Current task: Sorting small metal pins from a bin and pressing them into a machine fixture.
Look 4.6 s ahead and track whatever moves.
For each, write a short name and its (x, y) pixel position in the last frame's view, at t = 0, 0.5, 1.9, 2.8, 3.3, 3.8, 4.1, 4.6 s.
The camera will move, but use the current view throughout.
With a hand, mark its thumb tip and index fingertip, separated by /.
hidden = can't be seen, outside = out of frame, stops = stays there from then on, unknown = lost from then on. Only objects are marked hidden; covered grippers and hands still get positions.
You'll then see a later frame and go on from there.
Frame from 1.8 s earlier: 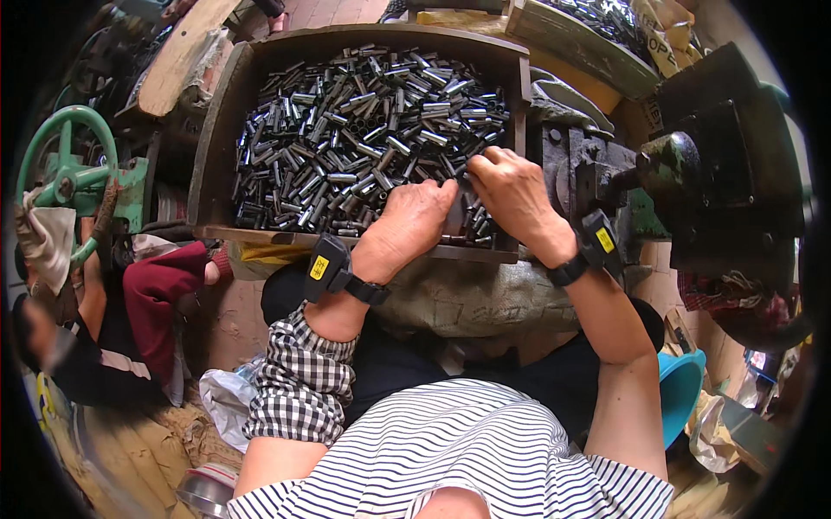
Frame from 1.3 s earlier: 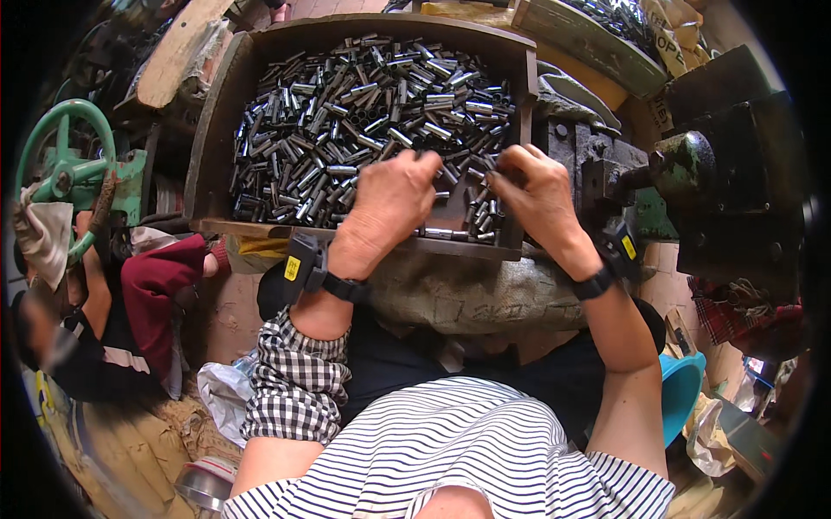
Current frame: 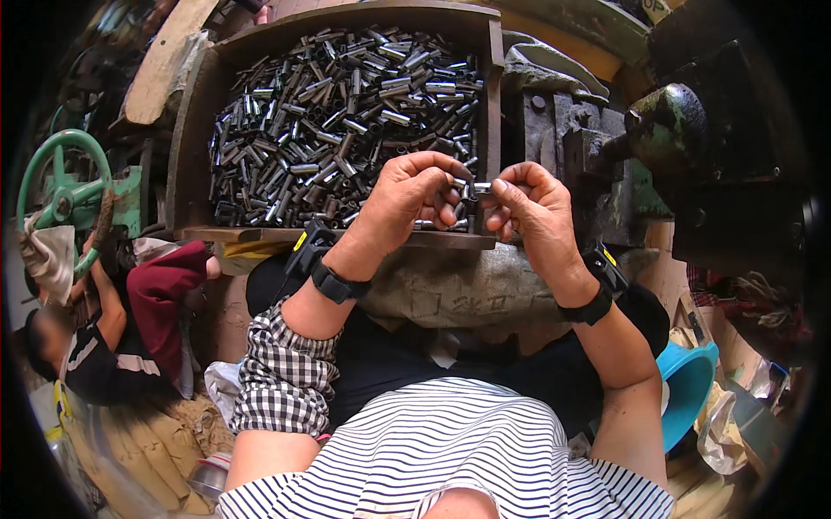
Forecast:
bunch of steel sleeves with pins: hidden hidden (375, 174) (426, 168) (428, 161) (435, 166) hidden hidden
left hand: (446, 174)/(462, 173) (461, 180)/(473, 173) (388, 186)/(387, 172) (438, 181)/(426, 176) (440, 169)/(443, 162) (444, 174)/(448, 170) (453, 165)/(456, 168) (453, 220)/(476, 178)
right hand: (503, 182)/(501, 182) (506, 178)/(500, 182) (424, 125)/(417, 114) (488, 196)/(493, 187) (488, 179)/(482, 179) (486, 183)/(481, 182) (488, 172)/(491, 174) (475, 198)/(475, 200)

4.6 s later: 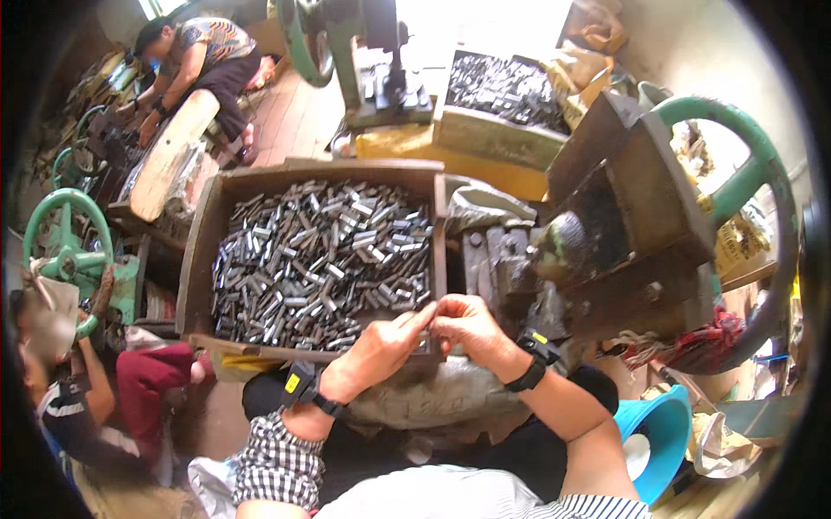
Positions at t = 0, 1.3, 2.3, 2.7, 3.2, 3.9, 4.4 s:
bunch of steel sleeves with pins: hidden hidden (401, 300) (402, 301) (404, 305) (403, 312) (412, 315)
left hand: (415, 339)/(430, 306) (406, 327)/(395, 313) (420, 310)/(419, 307) (417, 308)/(423, 301) (423, 308)/(426, 304) (424, 312)/(425, 313) (432, 321)/(431, 318)
right hand: (430, 322)/(431, 323) (436, 317)/(443, 310) (452, 306)/(450, 303) (450, 307)/(447, 310) (456, 303)/(456, 304) (453, 308)/(456, 312) (445, 314)/(448, 317)

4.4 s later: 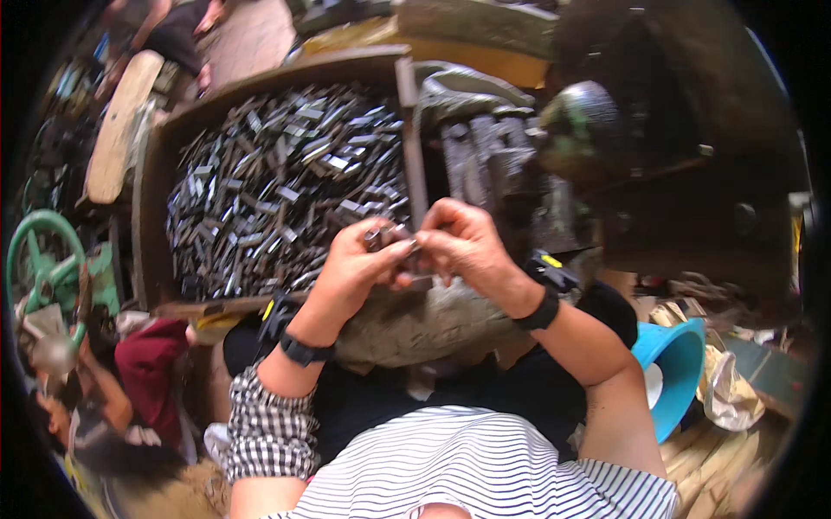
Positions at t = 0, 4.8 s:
bunch of steel sleeves with pins: (382, 240) (483, 180)
left hand: (406, 244)/(406, 240) (481, 177)/(482, 171)

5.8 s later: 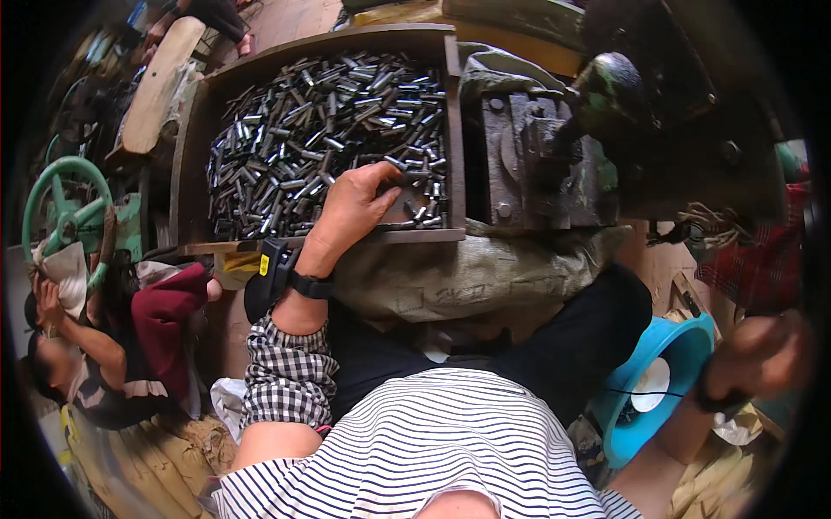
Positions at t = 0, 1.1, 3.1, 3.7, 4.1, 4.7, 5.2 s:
small steel sleeve: hidden hidden (444, 185) (448, 190) (448, 189) (448, 194) (382, 173)
left hand: (398, 190)/(398, 174) (393, 206)/(393, 186) (418, 175)/(426, 174) (418, 178)/(425, 177) (418, 177)/(424, 180) (438, 198)/(437, 196) (378, 184)/(385, 165)
right hand: (770, 287)/(792, 257) (406, 176)/(409, 172) (455, 176)/(448, 186) (459, 176)/(455, 189) (460, 176)/(455, 189) (459, 180)/(455, 195) (422, 171)/(426, 178)

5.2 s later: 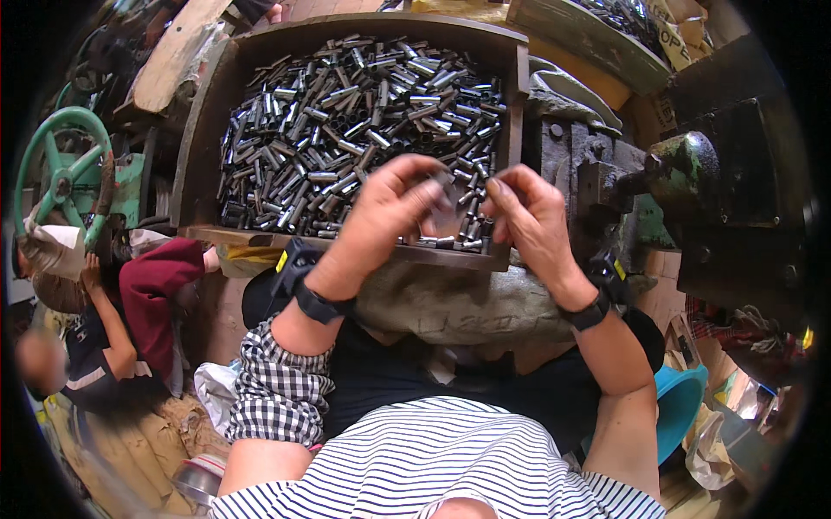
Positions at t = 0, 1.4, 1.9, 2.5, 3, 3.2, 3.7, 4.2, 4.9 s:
small steel sleeve: (444, 182) hidden hidden (477, 186) (487, 194) (491, 198) hidden hidden hidden
thin steel pin: hidden hidden (487, 200) (499, 197) (502, 206) (504, 201) hidden hidden hidden
left hand: (440, 194)/(447, 173) (471, 203)/(463, 190) (474, 186)/(483, 189) (492, 197)/(499, 189) (499, 208)/(505, 184) (503, 209)/(506, 196) (495, 214)/(500, 208) (494, 199)/(500, 195) (495, 202)/(499, 195)
right hand: (488, 189)/(489, 196) (515, 205)/(510, 192) (526, 203)/(519, 203) (537, 193)/(528, 206) (537, 197)/(532, 209) (541, 192)/(534, 204) (526, 208)/(518, 216) (521, 204)/(517, 208) (524, 206)/(519, 209)

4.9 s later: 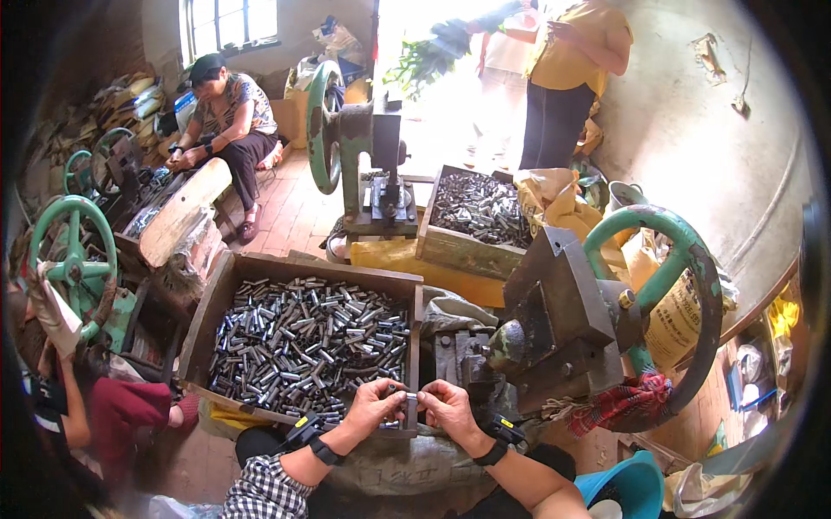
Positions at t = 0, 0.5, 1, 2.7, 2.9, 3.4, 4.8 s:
small steel sleeve: (412, 396) (413, 397) (413, 399) (346, 361) (340, 364) hidden hidden
left hand: (403, 394)/(406, 389) (403, 395)/(406, 392) (407, 398)/(412, 394) (351, 365)/(353, 361) (348, 368)/(349, 362) (379, 387)/(383, 382) (405, 412)/(404, 413)
right hand: (422, 394)/(421, 396) (423, 395)/(421, 396) (424, 396)/(424, 399) (403, 357)/(401, 350) (398, 355)/(398, 352) (407, 395)/(417, 393) (419, 385)/(417, 390)

